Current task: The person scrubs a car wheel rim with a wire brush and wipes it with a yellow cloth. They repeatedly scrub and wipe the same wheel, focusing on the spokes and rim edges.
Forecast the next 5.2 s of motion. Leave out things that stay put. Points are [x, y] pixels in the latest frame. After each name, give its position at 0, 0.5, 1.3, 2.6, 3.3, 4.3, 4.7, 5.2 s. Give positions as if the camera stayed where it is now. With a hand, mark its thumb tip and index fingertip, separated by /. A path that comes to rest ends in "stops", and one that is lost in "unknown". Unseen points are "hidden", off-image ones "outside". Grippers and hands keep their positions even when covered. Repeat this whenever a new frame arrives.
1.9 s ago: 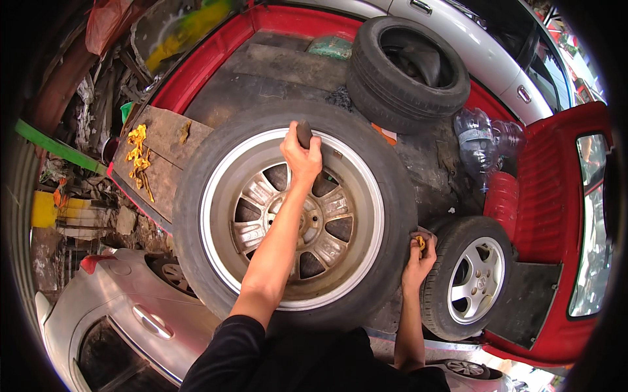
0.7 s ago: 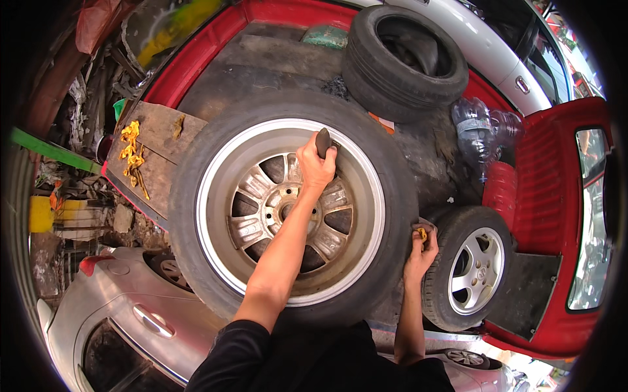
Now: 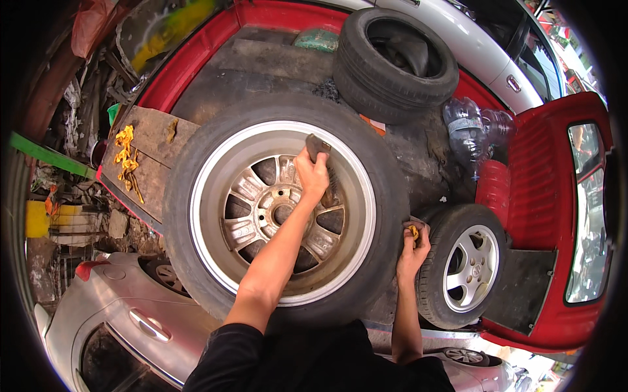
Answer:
wooden-handled wire brush: [320, 157] [324, 139] [337, 160] [275, 188] [263, 179] [278, 189] [279, 191] [272, 190]
small yellow cloth: [413, 231] [414, 233] [412, 231] [358, 233] [344, 184] [324, 190] [327, 188] [316, 183]
left hand: [331, 146]/[326, 144] [329, 141]/[325, 144] [350, 162]/[346, 154] [286, 194]/[290, 175] [271, 182]/[275, 162] [303, 193]/[304, 186] [307, 193]/[304, 186] [301, 187]/[300, 185]
right hand: [409, 231]/[407, 226] [408, 231]/[407, 227] [408, 230]/[407, 225] [352, 250]/[359, 222] [355, 213]/[352, 182] [329, 188]/[330, 171] [322, 187]/[324, 179] [325, 178]/[332, 169]

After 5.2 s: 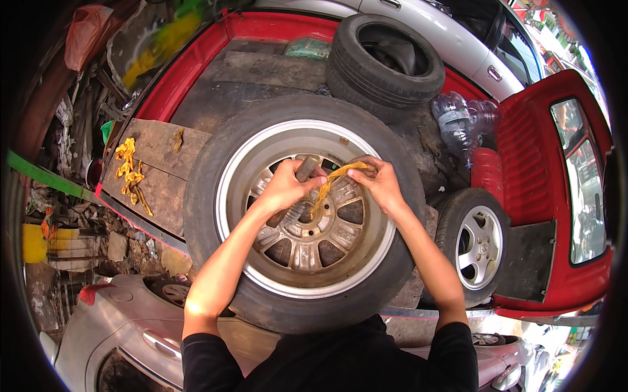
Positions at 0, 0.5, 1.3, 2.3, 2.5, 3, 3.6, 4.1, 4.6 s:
wooden-handled wire brush: [296, 186] [294, 190] [293, 187] [276, 160] [268, 156] [260, 151] [252, 147] [267, 149] [287, 165]
small yellow cloth: [336, 176] [327, 182] [324, 186] hidden hidden hidden hidden hidden [372, 173]
left hand: [325, 180]/[323, 179] [323, 177]/[320, 179] [319, 175]/[318, 177] [292, 157]/[289, 162] [286, 153]/[283, 157] [275, 145]/[273, 150] [267, 138]/[264, 145] [279, 144]/[275, 147] [298, 165]/[297, 157]
right hand: [346, 170]/[349, 163] [333, 178]/[332, 175] [328, 189]/[325, 177] [315, 150]/[316, 145] [340, 160]/[341, 154] [311, 160]/[311, 153] [314, 164]/[314, 159] [373, 182]/[372, 176] [373, 165]/[376, 157]

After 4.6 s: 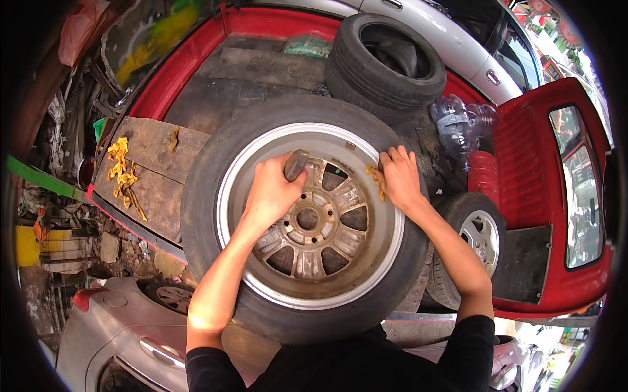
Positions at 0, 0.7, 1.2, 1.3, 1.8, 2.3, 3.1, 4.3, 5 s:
wooden-handled wire brush: [292, 171] [295, 176] [291, 174] [290, 174] [299, 180] [283, 165] [184, 214] [307, 303] [326, 227]
small yellow cloth: [377, 178] [390, 195] [351, 141] [363, 146] [388, 191] [345, 141] hidden [376, 254] [383, 240]
left hand: [304, 172]/[302, 163] [306, 175]/[303, 163] [303, 173]/[299, 165] [303, 174]/[298, 166] [312, 179]/[309, 170] [296, 161]/[289, 160] [183, 165]/[191, 175] [314, 261]/[317, 266] [345, 219]/[336, 218]
right hand: [378, 170]/[381, 162] [395, 191]/[408, 188] [356, 140]/[366, 121] [369, 150]/[378, 125] [394, 216]/[395, 194] [344, 170]/[344, 132] [253, 236]/[225, 205] [394, 277]/[379, 257] [397, 267]/[388, 242]

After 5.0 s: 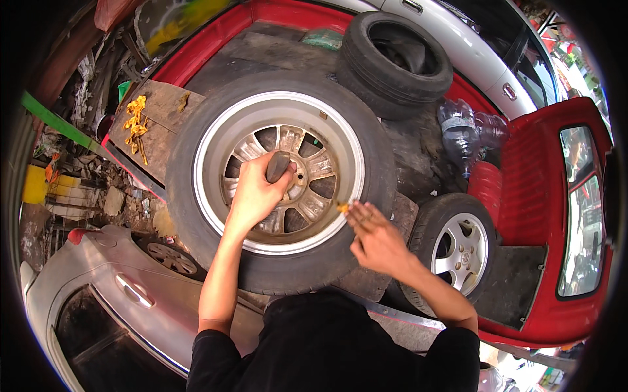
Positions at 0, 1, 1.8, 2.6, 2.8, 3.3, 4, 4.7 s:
wooden-handled wire brush: [276, 171] [293, 183] [285, 169] [273, 176] [277, 177] [280, 167] [279, 168] [276, 173]
small yellow cloth: [344, 208] [333, 185] [309, 207] [308, 172] [311, 163] [306, 159] [307, 170] [310, 172]
left hand: [293, 166]/[288, 166] [309, 183]/[313, 172] [295, 174]/[294, 164] [300, 173]/[300, 167] [304, 176]/[302, 172] [302, 171]/[300, 160] [298, 166]/[299, 155] [302, 165]/[301, 163]
right hand: [354, 238]/[350, 211] [344, 195]/[344, 178] [314, 194]/[315, 187] [313, 176]/[313, 170] [310, 174]/[312, 166] [315, 168]/[318, 158] [305, 175]/[313, 154] [305, 183]/[313, 169]

